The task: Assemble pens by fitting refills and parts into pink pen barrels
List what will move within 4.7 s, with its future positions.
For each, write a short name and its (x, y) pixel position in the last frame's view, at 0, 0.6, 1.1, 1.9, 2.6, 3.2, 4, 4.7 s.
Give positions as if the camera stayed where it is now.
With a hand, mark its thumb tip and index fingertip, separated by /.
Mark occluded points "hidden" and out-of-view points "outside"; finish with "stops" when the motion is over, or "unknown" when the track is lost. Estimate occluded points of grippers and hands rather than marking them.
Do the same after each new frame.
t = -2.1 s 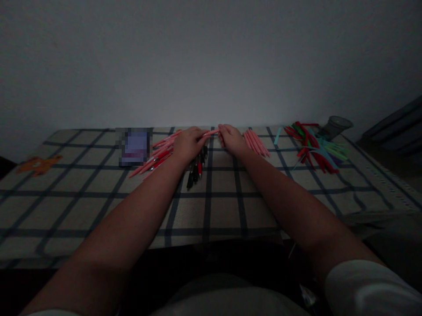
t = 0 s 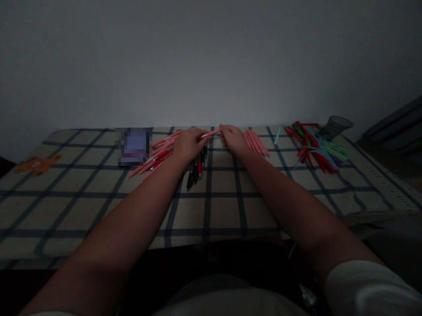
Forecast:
pink pen barrel: (216, 132) (217, 132) (216, 132) (216, 131) (216, 132) (217, 130) (216, 130) (225, 126)

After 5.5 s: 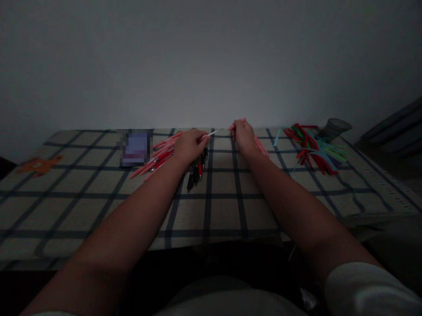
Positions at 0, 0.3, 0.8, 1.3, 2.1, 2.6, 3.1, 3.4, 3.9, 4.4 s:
pink pen barrel: (230, 130) (231, 131) (228, 138) (229, 139) hidden hidden (227, 139) stops

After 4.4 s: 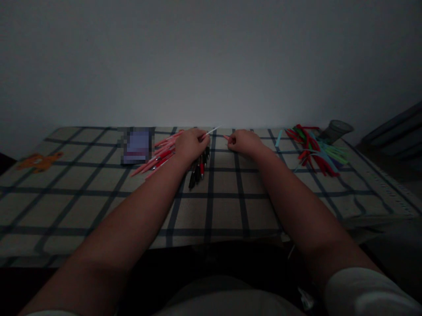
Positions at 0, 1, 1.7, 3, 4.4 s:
white pen refill: (212, 130) (212, 131) (218, 130) (230, 129) (223, 136)
left hand: (208, 137)/(204, 144) (208, 137)/(205, 143) (212, 137)/(210, 142) (212, 136)/(214, 139) (212, 136)/(213, 138)
right hand: (229, 143)/(231, 145) (225, 136)/(226, 139) (224, 124)/(222, 129) (231, 118)/(230, 126) (225, 141)/(226, 141)

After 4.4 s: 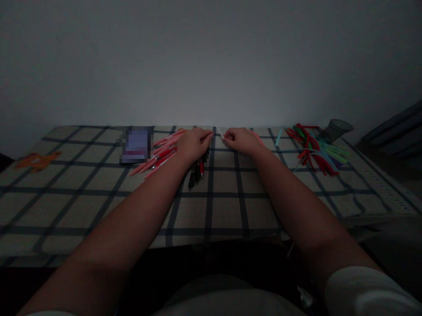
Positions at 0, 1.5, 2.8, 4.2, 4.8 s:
pink pen body section: (207, 135) (207, 135) (208, 133) (210, 125) (211, 132)
left hand: (212, 135)/(212, 137) (212, 135)/(213, 136) (214, 136)/(215, 127) (216, 133)/(217, 118) (214, 135)/(217, 133)
right hand: (224, 140)/(226, 140) (227, 144)/(228, 146) (226, 137)/(230, 140) (206, 142)/(209, 138) (216, 136)/(213, 132)

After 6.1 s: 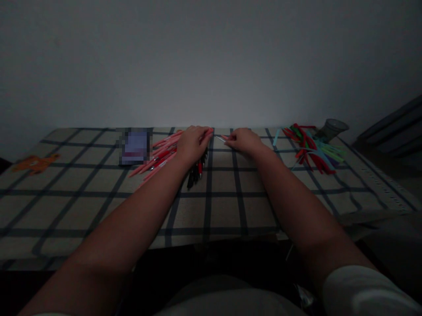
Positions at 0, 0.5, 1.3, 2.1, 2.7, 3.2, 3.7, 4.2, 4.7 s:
white pen refill: (222, 139) (223, 141) (223, 134) (227, 122) (220, 127) (216, 129) (216, 130) (217, 127) (214, 127)
right hand: (226, 142)/(230, 143) (230, 145)/(230, 146) (218, 126)/(219, 131) (218, 120)/(218, 127) (212, 129)/(209, 128) (215, 122)/(217, 130) (214, 122)/(219, 133) (214, 125)/(214, 129) (226, 134)/(224, 133)

